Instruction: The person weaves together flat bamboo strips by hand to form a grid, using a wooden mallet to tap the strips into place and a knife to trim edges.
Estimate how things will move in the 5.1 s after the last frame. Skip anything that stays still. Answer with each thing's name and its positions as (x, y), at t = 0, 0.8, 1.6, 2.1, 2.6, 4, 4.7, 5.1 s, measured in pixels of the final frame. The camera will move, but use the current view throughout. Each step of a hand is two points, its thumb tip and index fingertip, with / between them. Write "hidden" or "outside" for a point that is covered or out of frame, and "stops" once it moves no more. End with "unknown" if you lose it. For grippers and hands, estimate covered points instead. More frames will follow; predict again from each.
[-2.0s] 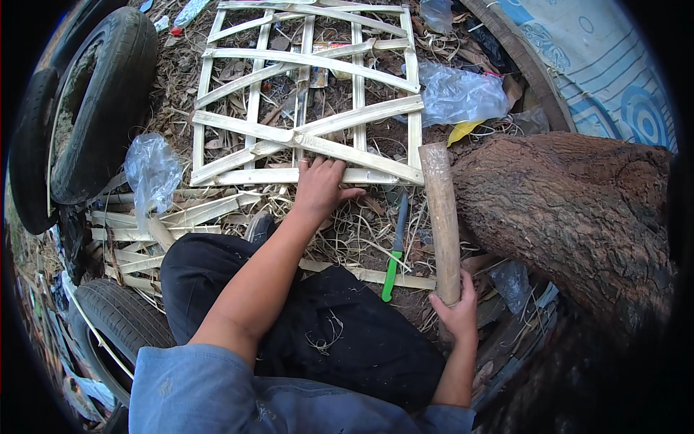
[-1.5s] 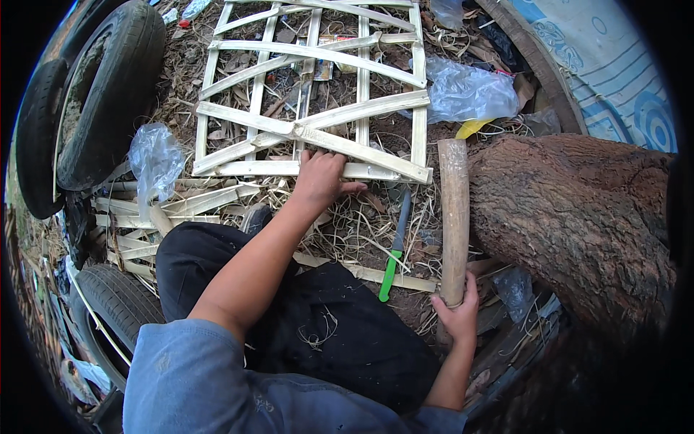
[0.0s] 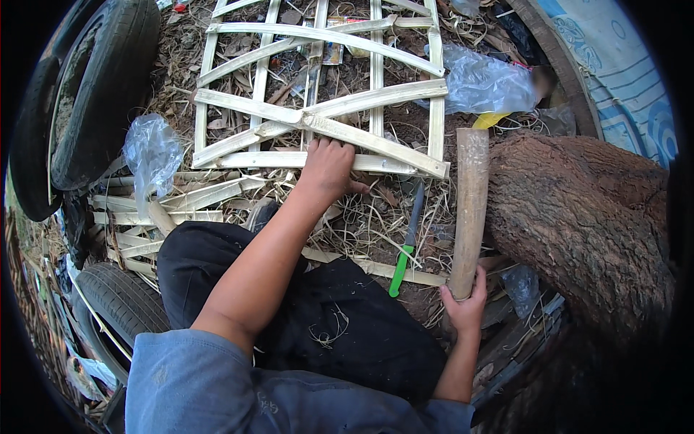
thick bamboo stick mallet: (470, 219) (448, 284) (442, 285) stops
left hand: (366, 188)/(344, 155) (367, 252)/(365, 249) (367, 158)/(382, 177) (370, 159)/(381, 180) (359, 158)/(381, 177) (376, 170)/(375, 165) (367, 179)/(354, 153) (363, 176)/(354, 158)
right hand: (441, 287)/(469, 262) (444, 327)/(463, 314) (387, 162)/(396, 168) (380, 173)/(387, 173) (388, 167)/(393, 167) (384, 160)/(385, 159) (380, 159)/(382, 160) (376, 160)/(379, 161)

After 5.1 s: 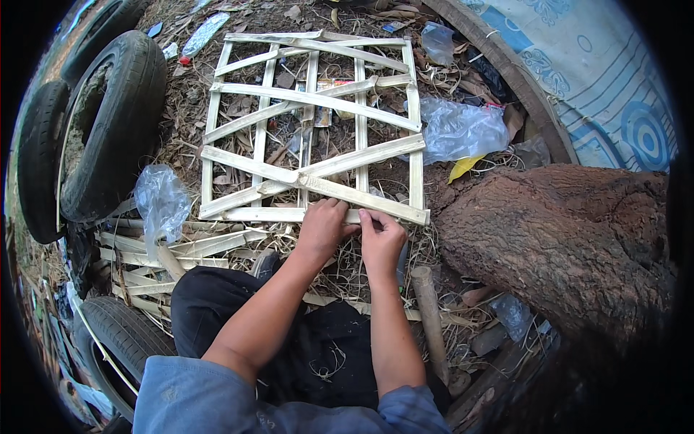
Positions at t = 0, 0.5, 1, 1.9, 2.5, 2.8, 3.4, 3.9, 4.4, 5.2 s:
left hand: (353, 226)/(345, 210) (349, 228)/(340, 216) (351, 226)/(341, 213) (351, 229)/(341, 214) (351, 228)/(345, 212) (354, 227)/(344, 212) (348, 226)/(349, 208) (359, 226)/(359, 207) (362, 229)/(363, 208) (368, 220)/(363, 213)

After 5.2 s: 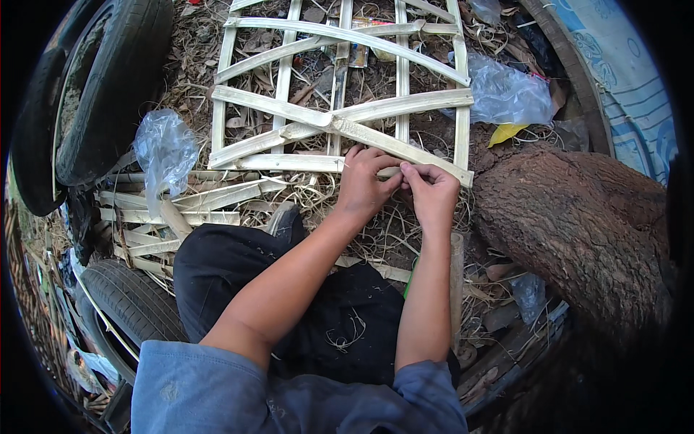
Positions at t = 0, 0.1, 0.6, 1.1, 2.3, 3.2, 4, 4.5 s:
thick bamboo stick mallet: (457, 293) (457, 293) (457, 293) (457, 293) (458, 253) (474, 246) (453, 251) (451, 253)

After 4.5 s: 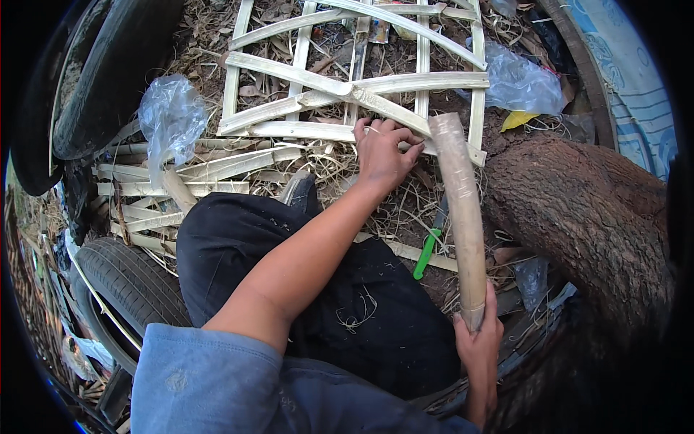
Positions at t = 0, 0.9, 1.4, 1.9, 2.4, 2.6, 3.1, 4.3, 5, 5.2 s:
thick bamboo stick mallet: (467, 230) (472, 229) (505, 225) (455, 233) (463, 231) (454, 233) (484, 227) (488, 232) (454, 230) (471, 230)
left hand: (418, 147)/(413, 144) (419, 147)/(412, 145) (419, 146)/(411, 144) (418, 145)/(410, 142) (419, 149)/(411, 146) (419, 148)/(411, 145) (419, 147)/(410, 144) (415, 158)/(403, 138) (412, 157)/(399, 131) (417, 158)/(406, 133)
right hand: (460, 315)/(491, 278) (457, 318)/(490, 280) (459, 319)/(494, 281) (456, 318)/(490, 282) (450, 319)/(482, 284) (450, 320)/(482, 285) (448, 319)/(480, 288) (450, 317)/(487, 288) (441, 316)/(472, 283) (447, 318)/(481, 286)

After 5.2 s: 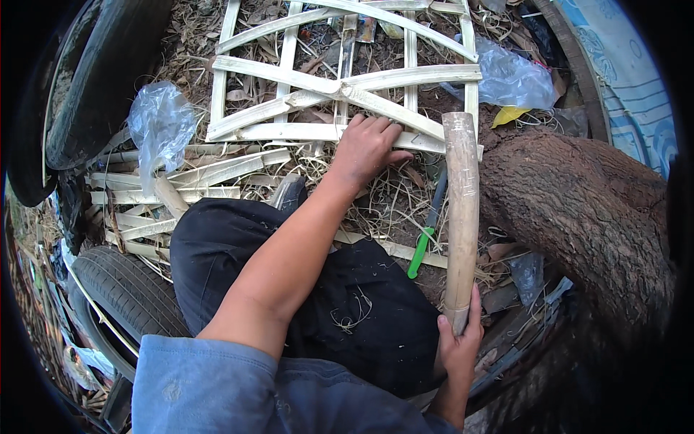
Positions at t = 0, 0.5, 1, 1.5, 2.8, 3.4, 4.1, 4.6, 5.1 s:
thick bamboo stick mallet: (463, 228) (458, 226) (458, 228) (444, 232) (447, 235) (522, 212) (485, 253) (477, 251) (465, 240)
left hand: (407, 157)/(395, 132) (403, 157)/(395, 134) (404, 156)/(392, 136) (401, 155)/(394, 132) (400, 159)/(392, 136) (402, 156)/(392, 132) (401, 157)/(394, 139) (410, 143)/(397, 141) (409, 147)/(397, 140)
right hand: (442, 317)/(475, 283) (441, 313)/(471, 278) (441, 319)/(471, 283) (440, 325)/(474, 289) (442, 333)/(477, 299) (460, 345)/(501, 312) (444, 342)/(478, 317) (435, 338)/(468, 314) (434, 331)/(466, 302)

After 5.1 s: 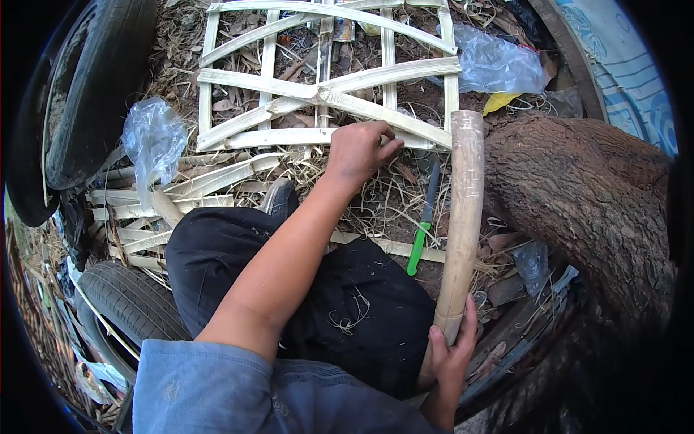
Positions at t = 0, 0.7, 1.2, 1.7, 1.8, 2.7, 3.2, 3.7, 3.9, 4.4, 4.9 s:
thick bamboo stick mallet: (463, 233) (453, 227) (442, 225) (454, 222) (436, 231) (451, 227) (449, 223) (432, 232) (466, 220) (457, 224) (475, 219)
right hand: (436, 328)/(468, 297) (433, 321)/(466, 288) (431, 320)/(462, 285) (439, 325)/(469, 291) (438, 326)/(468, 289) (436, 330)/(468, 295) (433, 322)/(464, 288) (429, 323)/(456, 288) (437, 330)/(470, 295) (440, 327)/(471, 293) (437, 327)/(471, 299)

